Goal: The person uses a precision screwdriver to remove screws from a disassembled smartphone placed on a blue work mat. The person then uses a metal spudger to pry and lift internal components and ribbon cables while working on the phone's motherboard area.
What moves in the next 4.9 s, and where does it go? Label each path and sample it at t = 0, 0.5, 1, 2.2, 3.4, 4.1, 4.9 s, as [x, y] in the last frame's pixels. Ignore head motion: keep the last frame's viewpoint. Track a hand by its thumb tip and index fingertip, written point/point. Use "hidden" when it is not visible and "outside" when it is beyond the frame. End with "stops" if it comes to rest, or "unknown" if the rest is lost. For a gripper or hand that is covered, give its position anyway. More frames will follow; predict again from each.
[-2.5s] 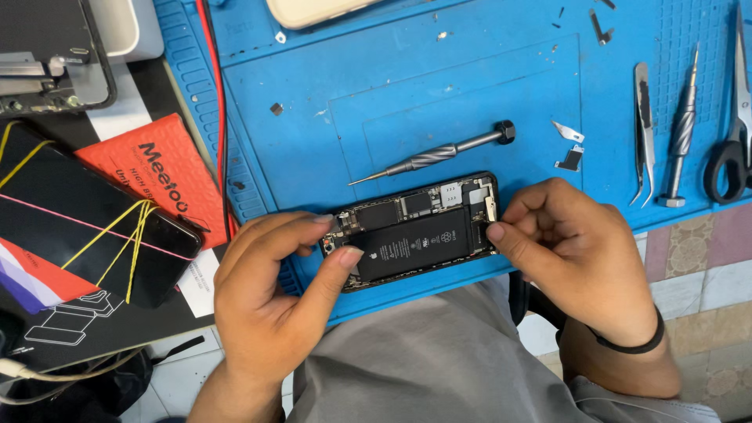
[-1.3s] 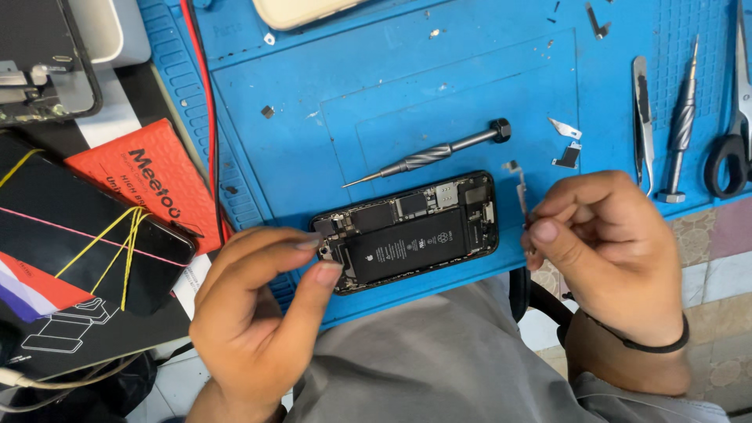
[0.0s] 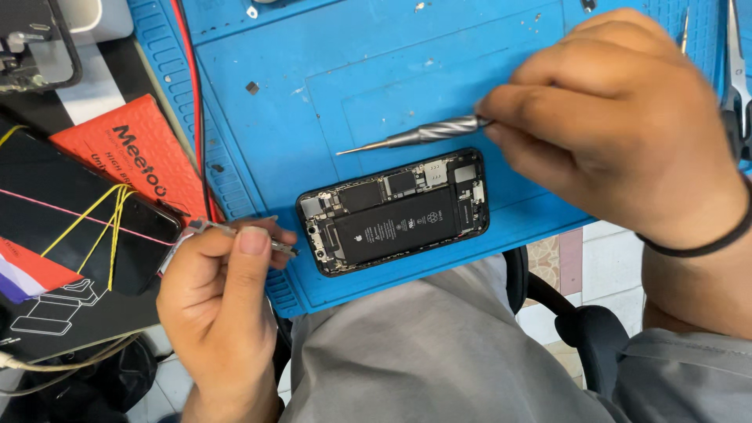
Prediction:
silver precision screwdriver with black cap: [432, 132] [565, 166] [539, 166] [492, 158] [579, 154] [555, 154] [521, 160]
long thin metal bracket: [223, 230] [234, 225] [244, 229] [249, 226] [248, 224] [287, 145] [275, 145]
left hand: [253, 240]/[262, 250] [259, 234]/[263, 242] [269, 238]/[269, 250] [272, 232]/[273, 245] [284, 234]/[277, 240] [283, 166]/[252, 157] [366, 232]/[335, 206]
right hand: [498, 132]/[496, 113] [633, 179]/[608, 153] [598, 172]/[577, 156] [527, 173]/[502, 121] [604, 201]/[621, 160] [575, 181]/[582, 148] [541, 190]/[537, 160]

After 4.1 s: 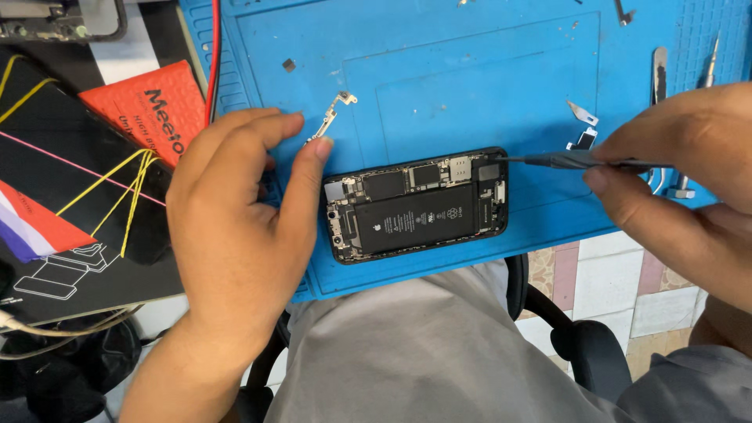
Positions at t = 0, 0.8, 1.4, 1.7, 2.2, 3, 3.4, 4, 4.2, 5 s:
silver precision screwdriver with black cap: [576, 160] [548, 162] [648, 192] [635, 205] [564, 234] [549, 231] [537, 235] [537, 234] [540, 235] [546, 233]
left hand: [324, 139]/[295, 127] [397, 212]/[373, 182] [466, 259]/[455, 215] [479, 292]/[479, 235] [468, 292]/[468, 225] [471, 296]/[472, 226] [467, 296]/[471, 224] stops
right hand: [595, 186]/[605, 154] [564, 191]/[563, 161] [676, 197]/[687, 184] [657, 229]/[672, 201] [593, 264]/[596, 245] [580, 256]/[584, 238] [561, 273]/[566, 246] [569, 273]/[575, 248] [568, 277]/[571, 243] [585, 273]/[575, 249]

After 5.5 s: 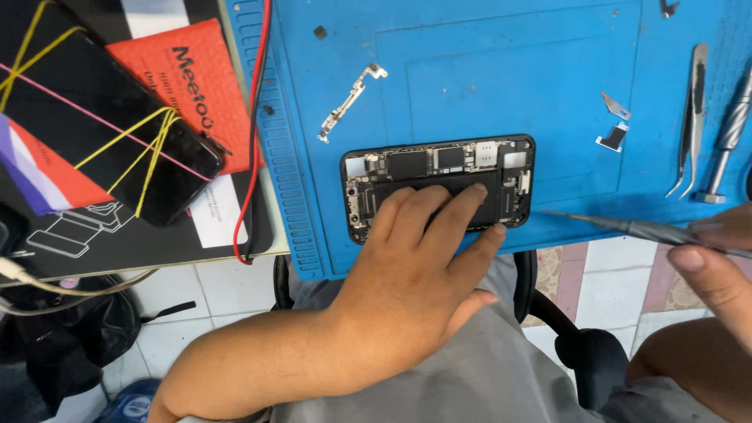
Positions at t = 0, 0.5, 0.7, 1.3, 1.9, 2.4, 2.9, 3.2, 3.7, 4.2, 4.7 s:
silver precision screwdriver with black cap: [658, 233] [631, 183] [621, 178] [575, 169] [569, 170] [571, 175] [579, 184] stops
long thin metal bracket: [350, 100] [350, 100] [350, 100] [377, 84] [387, 96] [426, 98] [523, 272] [519, 270] [527, 257] [532, 252] [550, 229]
left hand: [489, 309]/[501, 231] [281, 123]/[265, 79] [329, 109]/[312, 49] [366, 106]/[388, 43] [367, 100]/[407, 32] [404, 146]/outside [532, 295]/[551, 207] [525, 293]/[534, 225] [525, 266]/[537, 206] [538, 242]/[535, 215] [557, 218]/[558, 196]
right hand: [665, 248]/[670, 242] [649, 215]/[665, 210] [629, 217]/[653, 202] [569, 200]/[599, 189] [560, 196]/[590, 187] [570, 200]/[602, 190] [539, 286]/[522, 260] [520, 297]/[512, 265] [542, 273]/[534, 249] [540, 278]/[539, 246] [554, 273]/[569, 249]

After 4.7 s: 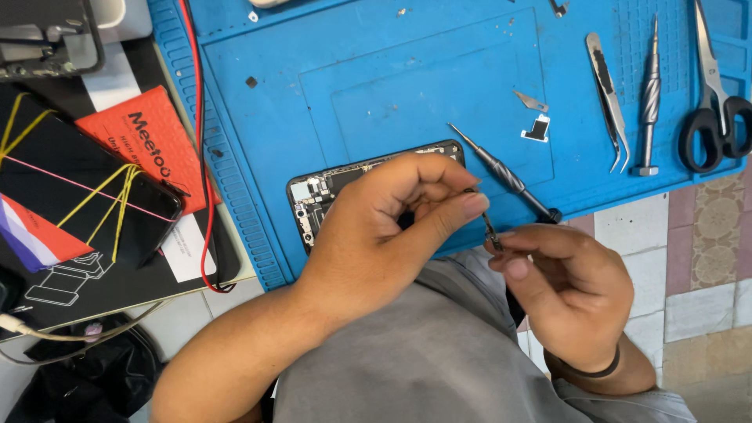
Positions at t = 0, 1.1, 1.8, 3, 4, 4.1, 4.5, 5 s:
long thin metal bracket: [486, 221] [465, 190] stops
left hand: [472, 210]/[474, 190] [447, 153]/[447, 142] [454, 164]/[448, 161] [460, 171]/[441, 167] [462, 190]/[451, 161] [460, 191]/[452, 160] [458, 189]/[452, 161] [451, 181]/[460, 162]
right hand: [506, 262]/[515, 237] [481, 220]/[489, 217] [479, 223]/[485, 216] [480, 230]/[477, 209] [469, 240]/[475, 214] [466, 242]/[475, 213] [454, 250]/[473, 215] [463, 251]/[480, 213]

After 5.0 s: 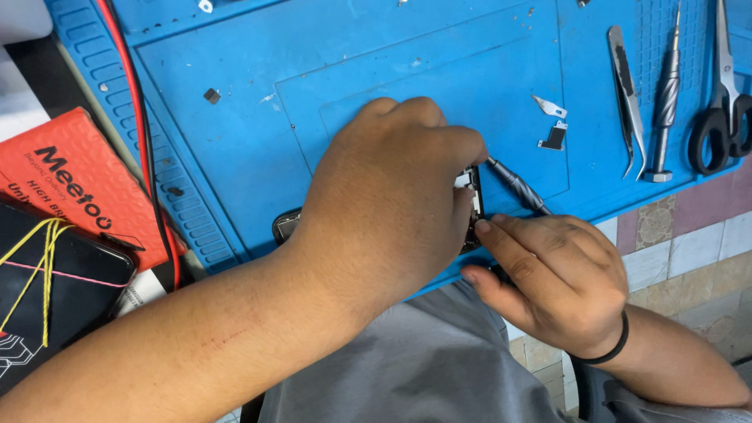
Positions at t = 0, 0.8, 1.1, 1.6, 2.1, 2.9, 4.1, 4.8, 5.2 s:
left hand: [457, 193]/[469, 170] [457, 195]/[452, 181] [452, 189]/[447, 181] [463, 186]/[448, 180] [472, 191]/[457, 175] [470, 185]/[465, 165] [472, 188]/[476, 165] [467, 268]/[486, 217] [466, 262]/[484, 225]
right hand: [462, 267]/[485, 227] [470, 250]/[481, 235] [470, 243]/[502, 234] [469, 244]/[488, 233] [460, 261]/[474, 231] [490, 256]/[481, 232] [467, 278]/[469, 244] [482, 297]/[488, 281] [489, 295]/[494, 276]

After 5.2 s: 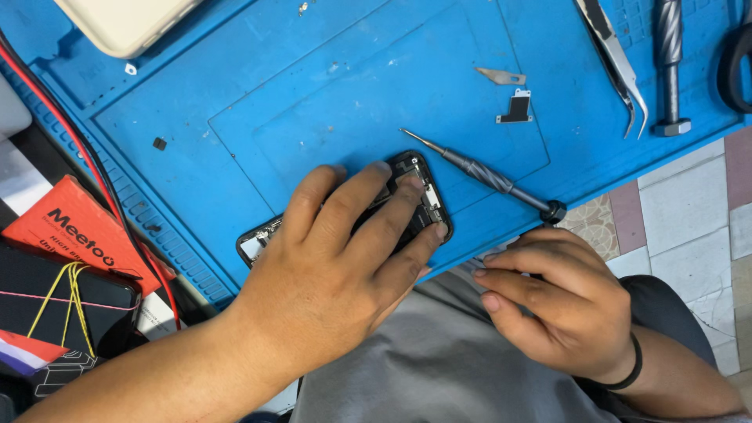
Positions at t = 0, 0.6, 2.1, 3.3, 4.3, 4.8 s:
silver precision screwdriver with black cap: [488, 176] [488, 176] [481, 175] [520, 230] [508, 237] [507, 243]
long thin metal bracket: [431, 196] [435, 198] [429, 202] [390, 250] stops
left hand: [424, 266]/[438, 225] [416, 267]/[442, 229] [436, 307]/[433, 239] [396, 314]/[289, 155] [382, 308]/[317, 183] [377, 330]/[261, 200]
right hand: [483, 293]/[484, 273] [513, 286]/[520, 268] [494, 210]/[502, 170] [532, 239]/[529, 211] [523, 244]/[513, 216] [523, 250]/[517, 219]

